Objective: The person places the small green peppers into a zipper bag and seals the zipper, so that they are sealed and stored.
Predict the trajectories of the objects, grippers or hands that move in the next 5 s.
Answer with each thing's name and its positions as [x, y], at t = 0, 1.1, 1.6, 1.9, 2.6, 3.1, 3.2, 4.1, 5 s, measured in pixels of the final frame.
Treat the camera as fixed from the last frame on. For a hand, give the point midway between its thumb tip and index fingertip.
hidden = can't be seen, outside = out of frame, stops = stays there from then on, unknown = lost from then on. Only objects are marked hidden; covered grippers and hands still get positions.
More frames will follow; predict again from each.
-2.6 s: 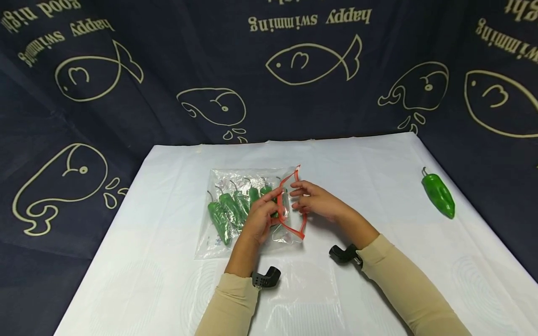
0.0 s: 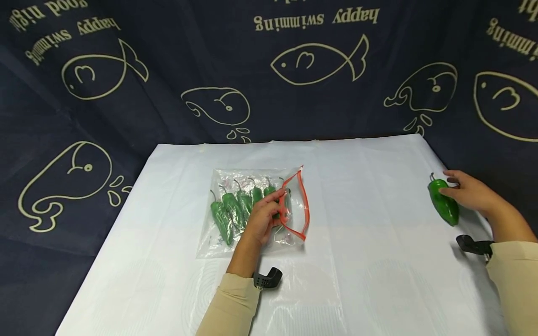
plump green pepper: [443, 201] [421, 200] [397, 198] [382, 198] [347, 196] [325, 195] [321, 195] [304, 192] [298, 208]
right hand: [446, 180] [422, 186] [396, 185] [380, 186] [347, 185] [324, 184] [321, 184] [307, 180] [300, 197]

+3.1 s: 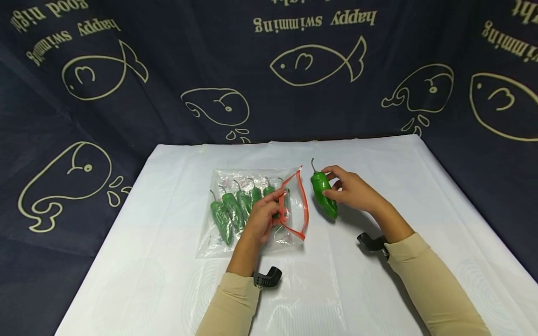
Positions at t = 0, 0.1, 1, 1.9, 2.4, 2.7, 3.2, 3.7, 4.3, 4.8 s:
plump green pepper: [324, 194] [320, 194] [303, 192] [297, 208] [296, 209] [296, 209] [295, 209] [292, 207] [290, 207] [296, 207]
right hand: [323, 184] [320, 183] [306, 180] [300, 197] [299, 196] [300, 195] [301, 196] [298, 199] [299, 198] [304, 184]

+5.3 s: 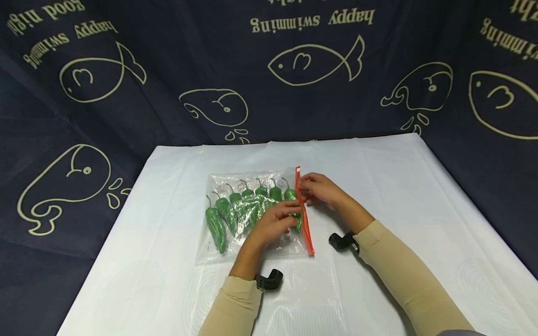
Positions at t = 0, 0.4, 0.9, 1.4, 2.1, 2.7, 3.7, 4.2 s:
left hand: [301, 216] [305, 221] [307, 223] [289, 167] [293, 166] [294, 165] [296, 166] [299, 168]
right hand: [300, 184] [300, 178] [297, 176] [296, 173] [296, 173] [295, 171] [299, 185] [300, 186]

